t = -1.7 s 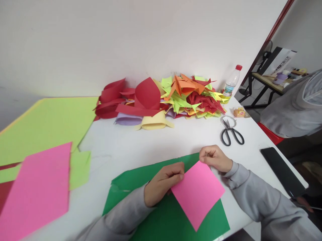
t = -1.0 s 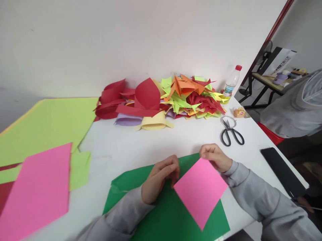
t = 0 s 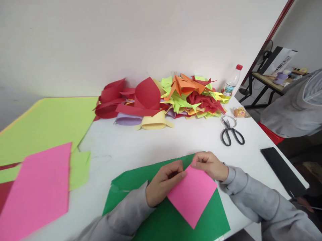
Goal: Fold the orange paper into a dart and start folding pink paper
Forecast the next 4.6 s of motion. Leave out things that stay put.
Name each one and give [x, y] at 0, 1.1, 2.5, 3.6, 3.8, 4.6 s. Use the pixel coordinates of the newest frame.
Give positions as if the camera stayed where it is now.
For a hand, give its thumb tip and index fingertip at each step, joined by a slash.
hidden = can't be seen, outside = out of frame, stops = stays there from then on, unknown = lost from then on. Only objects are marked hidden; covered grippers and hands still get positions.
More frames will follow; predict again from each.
small pink paper square: [193, 194] [192, 199] [203, 177] [191, 197] [190, 201] [187, 182]
left hand: [187, 171]/[177, 182] [187, 169]/[184, 176] [184, 165]/[179, 173] [186, 168]/[181, 178] [186, 169]/[180, 180] [176, 158]/[173, 168]
right hand: [190, 164]/[194, 169] [187, 169]/[192, 174] [201, 148]/[203, 154] [189, 172]/[194, 174] [187, 178]/[193, 179] [196, 159]/[200, 163]

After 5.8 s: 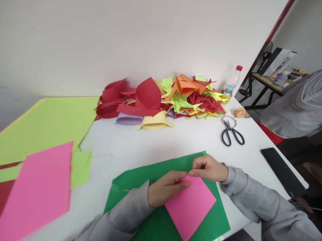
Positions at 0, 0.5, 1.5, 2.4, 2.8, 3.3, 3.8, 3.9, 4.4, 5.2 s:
small pink paper square: [190, 204] [187, 177] [184, 156] [182, 154] [175, 150] [182, 156] [181, 154] [182, 153] [189, 148] [188, 143]
left hand: [194, 184]/[191, 192] [184, 162]/[188, 163] [192, 173]/[190, 174] [190, 170]/[186, 174] [185, 166]/[181, 171] [191, 171]/[187, 174] [192, 172]/[186, 176] [191, 173]/[186, 176] [188, 169]/[184, 163] [182, 163]/[178, 157]
right hand: [188, 176]/[198, 175] [195, 161]/[198, 164] [189, 175]/[188, 172] [191, 173]/[191, 161] [199, 159]/[198, 149] [188, 173]/[188, 174] [188, 174]/[192, 173] [189, 174]/[193, 172] [195, 166]/[199, 164] [198, 157]/[206, 157]

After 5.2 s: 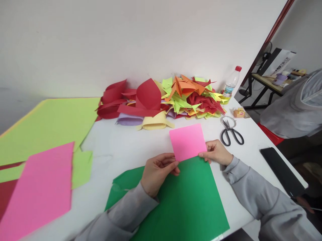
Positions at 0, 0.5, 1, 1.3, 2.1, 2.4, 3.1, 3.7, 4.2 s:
small pink paper square: [188, 143] [188, 154] [190, 166] [190, 167] [193, 169] [193, 170] [188, 176] [191, 174] [191, 174]
left hand: [181, 162]/[178, 157] [183, 167]/[181, 173] [181, 163]/[178, 177] [182, 164]/[178, 178] [180, 160]/[175, 176] [180, 161]/[175, 178] [175, 162]/[171, 179] [177, 164]/[177, 179] [184, 167]/[181, 177]
right hand: [197, 157]/[205, 157] [199, 158]/[199, 160] unknown

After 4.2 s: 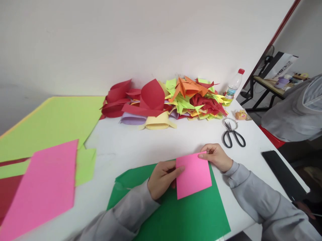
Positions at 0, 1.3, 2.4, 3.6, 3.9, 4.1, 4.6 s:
small pink paper square: [193, 175] [189, 173] [187, 204] [189, 192] [192, 199] [197, 196] [199, 193]
left hand: [186, 168]/[183, 178] [181, 157]/[184, 161] [189, 171]/[186, 181] [189, 167]/[189, 172] [191, 173]/[186, 179] [189, 171]/[183, 177] [187, 169]/[181, 175]
right hand: [198, 157]/[200, 156] [194, 167]/[192, 163] [189, 175]/[195, 179] [189, 173]/[197, 177] [189, 179]/[196, 182] [192, 177]/[197, 180] [194, 174]/[197, 176]

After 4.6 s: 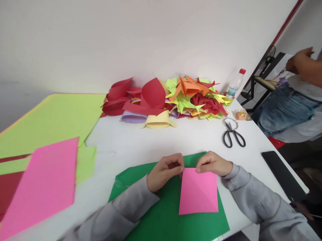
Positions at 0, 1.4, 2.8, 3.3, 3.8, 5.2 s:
small pink paper square: [199, 191] [190, 205] [197, 167] [185, 153] [183, 151] [186, 151]
left hand: [187, 168]/[181, 173] [190, 171]/[185, 177] [183, 157]/[176, 154] [179, 153]/[173, 150] [185, 169]/[183, 150] [183, 168]/[185, 149]
right hand: [195, 173]/[197, 175] [191, 173]/[194, 175] [205, 143]/[205, 148] [199, 149]/[198, 146] [194, 151]/[191, 149] [202, 152]/[199, 152]

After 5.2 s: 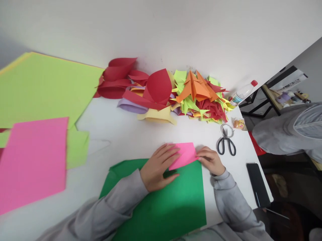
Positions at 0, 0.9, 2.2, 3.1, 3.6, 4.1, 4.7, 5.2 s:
small pink paper square: [183, 155] [180, 160] [176, 160] [183, 152] [180, 153] [181, 152] [178, 154] [178, 154]
left hand: [177, 170]/[182, 154] [175, 169]/[174, 149] [163, 166]/[172, 158] [169, 167]/[173, 148] [167, 170]/[180, 160] [174, 180]/[180, 168] [172, 178]/[179, 173] [176, 182]/[180, 171]
right hand: [197, 159]/[194, 158] [193, 163]/[190, 155] [205, 149]/[196, 144] [192, 164]/[181, 161] [189, 177]/[182, 164] [194, 161]/[194, 168] [192, 156]/[195, 161] [195, 155]/[196, 160]

